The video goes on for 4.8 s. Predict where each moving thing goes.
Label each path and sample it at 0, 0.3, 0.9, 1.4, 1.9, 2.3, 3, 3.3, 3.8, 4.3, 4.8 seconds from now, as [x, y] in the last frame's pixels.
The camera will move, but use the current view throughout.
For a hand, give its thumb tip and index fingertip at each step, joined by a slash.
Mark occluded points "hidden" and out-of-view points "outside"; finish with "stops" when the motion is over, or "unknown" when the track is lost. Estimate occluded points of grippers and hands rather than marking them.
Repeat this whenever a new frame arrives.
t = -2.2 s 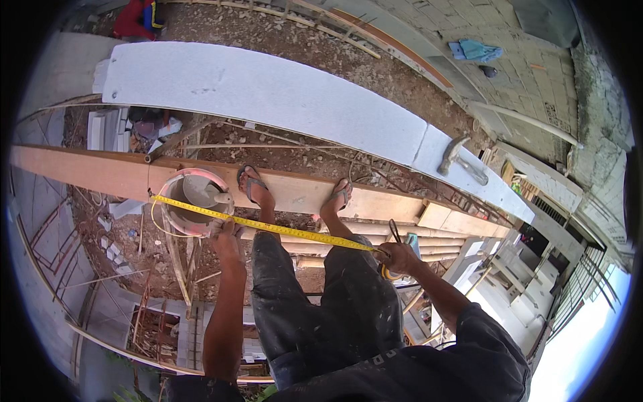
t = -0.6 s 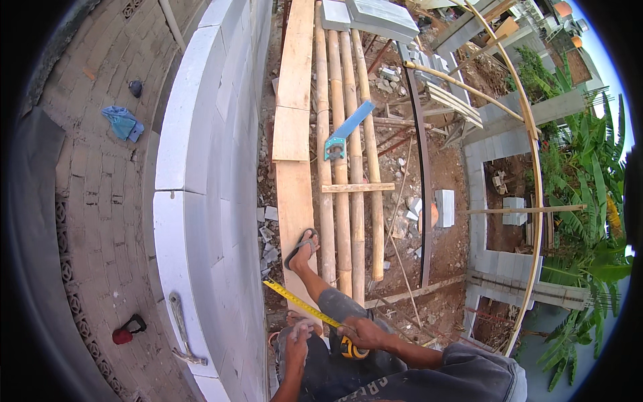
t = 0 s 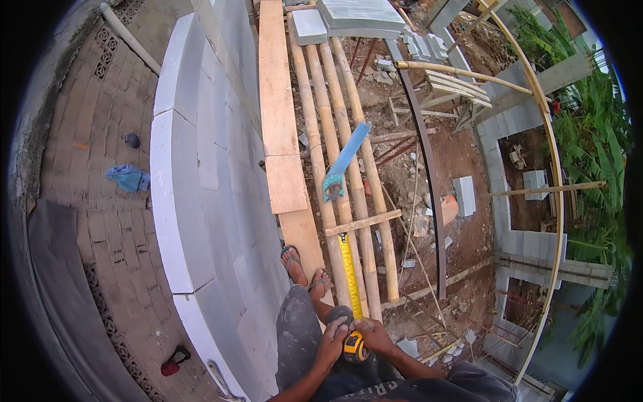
yellow and black tape measure: [355, 347] [359, 324] [349, 214] [385, 115] [374, 55] [341, 53] [323, 45] [323, 59] [338, 81] [335, 75] [320, 64]
small white concrete block: [309, 26] [309, 26] [309, 26] [309, 26] [309, 26] [309, 26] [307, 29] [308, 41] [328, 58] [335, 50] [331, 48]
left hand: [344, 326]/[345, 319] [325, 294]/[326, 291] [268, 233]/[266, 234] [288, 125]/[285, 131] [288, 56]/[285, 60] [303, 47]/[301, 52] [298, 33]/[293, 39] [295, 47]/[293, 53] [312, 62]/[307, 63] [315, 37]/[313, 41] [322, 59]/[325, 64]
right hand: [355, 321]/[351, 330] [366, 295]/[359, 306] [354, 183]/[348, 199] [385, 101]/[382, 111] [370, 46]/[369, 55] [335, 44]/[337, 52] [319, 36]/[320, 42] [318, 50]/[319, 57] [332, 74]/[330, 82] [332, 68]/[329, 74] [323, 55]/[322, 58]

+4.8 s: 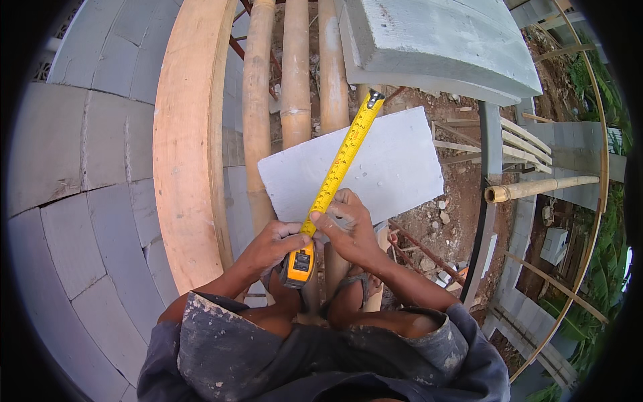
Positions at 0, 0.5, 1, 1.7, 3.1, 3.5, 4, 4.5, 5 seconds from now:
yellow and black tape measure: [298, 264] [249, 256] [234, 196] [237, 195] [238, 196] [242, 195] [243, 195] [240, 197] [232, 198]
small white concrete block: [352, 169] [354, 179] [340, 182] stops
left hand: [308, 238]/[319, 235] [259, 224]/[266, 233] [263, 176]/[256, 184] [261, 180]/[265, 183] [264, 178]/[264, 184] [266, 177]/[267, 182] [265, 179]/[270, 181] [264, 178]/[266, 182] [261, 180]/[261, 184]
right hand: [316, 216]/[314, 213] [444, 163]/[462, 151] [357, 130]/[364, 123] [395, 120]/[398, 121] [391, 121]/[395, 125] [397, 123]/[400, 125] [398, 122]/[400, 124] [392, 124]/[396, 129] [391, 120]/[393, 128]

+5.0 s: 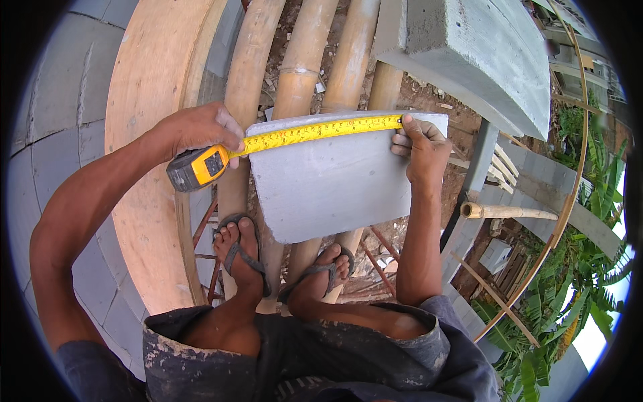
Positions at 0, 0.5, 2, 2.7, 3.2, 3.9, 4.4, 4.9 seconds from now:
yellow and black tape measure: [198, 168] [199, 164] [212, 191] [216, 209] [221, 219] [227, 235] [229, 257] [245, 287]
left hand: [240, 150]/[236, 152] [240, 147]/[236, 151] [253, 172]/[250, 167] [252, 188]/[251, 182] [256, 200]/[256, 192] [259, 214]/[257, 209] [251, 227]/[247, 227] [263, 254]/[257, 262]
right hand: [408, 115]/[406, 123] [409, 115]/[407, 121] [410, 140]/[409, 146] [408, 156]/[407, 161] [409, 163]/[408, 170] [407, 183]/[406, 186] [395, 195]/[393, 199] [380, 238]/[377, 237]

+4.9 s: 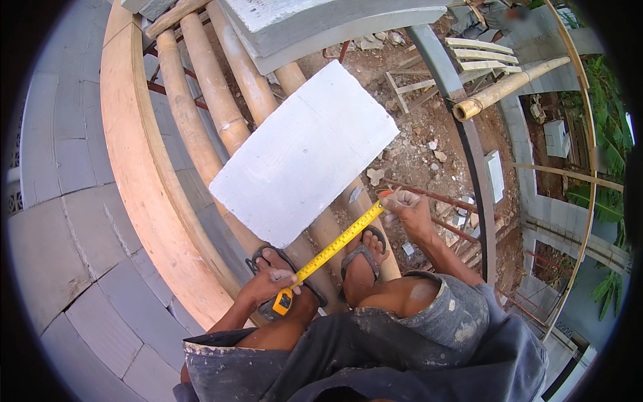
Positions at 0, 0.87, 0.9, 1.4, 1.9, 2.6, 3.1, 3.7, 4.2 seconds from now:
yellow and black tape measure: [279, 303] [164, 259] [160, 253] hidden hidden [149, 232] stops
small white concrete block: [304, 156] [304, 156] [304, 156] [304, 156] [303, 142] [304, 152] [292, 151] [259, 165] [259, 165]
hand saw with teal handle: hidden hidden hidden [404, 335] [381, 343] [444, 269] [437, 191] [431, 128] [303, 116]
left hand: [291, 272]/[295, 281] [163, 219]/[148, 203] [159, 215]/[146, 200] [128, 174]/[126, 164] [327, 210]/[351, 202] [366, 222]/[375, 209] [387, 154]/[394, 129] [391, 179]/[379, 153] [292, 117]/[294, 102]
right hand: [382, 200]/[383, 201] [348, 248]/[343, 231] [355, 247]/[351, 232] [406, 298]/[406, 297] [368, 350]/[383, 348] [425, 271]/[428, 256] [442, 193]/[443, 192] [433, 119]/[422, 117] [404, 203]/[388, 171]

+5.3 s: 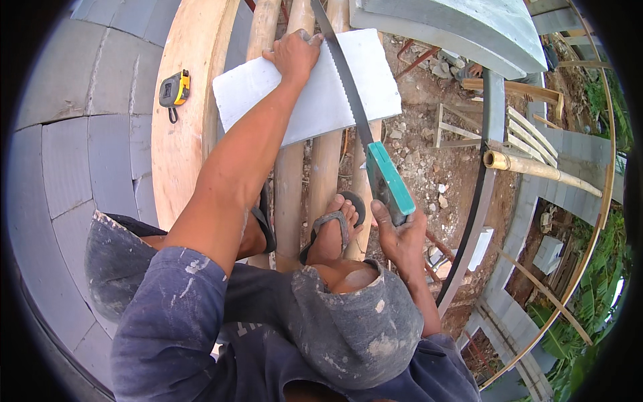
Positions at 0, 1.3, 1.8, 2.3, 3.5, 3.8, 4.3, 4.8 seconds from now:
hand saw with teal handle: [360, 116] [364, 143] [358, 113] [347, 107] [343, 102] [353, 117] [347, 113] [351, 133]
left hand: [319, 39]/[304, 40] [308, 48]/[301, 43] [307, 41]/[304, 44] [305, 43]/[302, 44] [299, 53]/[296, 54] [299, 50]/[298, 51] [297, 50]/[296, 52] [291, 49]/[290, 50]
right hand: [375, 211]/[387, 190] [389, 231]/[383, 215] [387, 205]/[380, 193] [382, 201]/[378, 187] [368, 183]/[368, 167] [379, 220]/[379, 201] [382, 212]/[376, 201] [391, 237]/[384, 220]

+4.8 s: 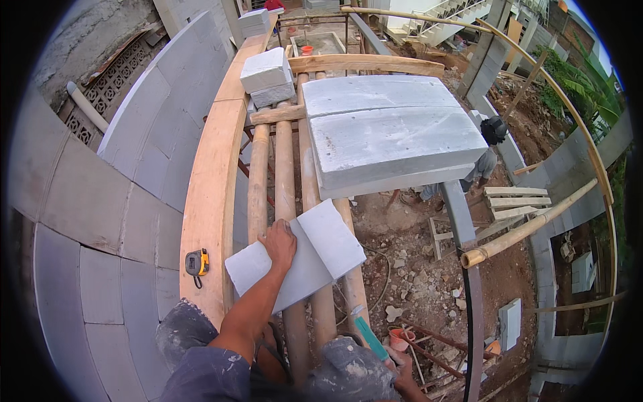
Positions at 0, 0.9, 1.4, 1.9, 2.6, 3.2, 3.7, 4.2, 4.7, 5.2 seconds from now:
hand saw with teal handle: [340, 289] [356, 297] [343, 275] [314, 234] [310, 226] [324, 228] [333, 266] [333, 260] [338, 276] [347, 292]
left hand: [286, 226]/[285, 227] [293, 218]/[291, 220] [296, 219]/[293, 219] [294, 220]/[293, 221] [300, 224]/[299, 223] [312, 223]/[310, 220] [300, 226]/[298, 224] [300, 223]/[297, 221] [297, 230]/[294, 228] [296, 221]/[294, 220]
right hand: [385, 358]/[380, 348] [398, 367]/[391, 358] [385, 342]/[379, 334] [355, 287]/[351, 292] [355, 293]/[352, 288] [361, 289]/[356, 295] [369, 332]/[363, 328] [376, 320]/[367, 324] [378, 336]/[370, 336] [391, 359]/[387, 351]

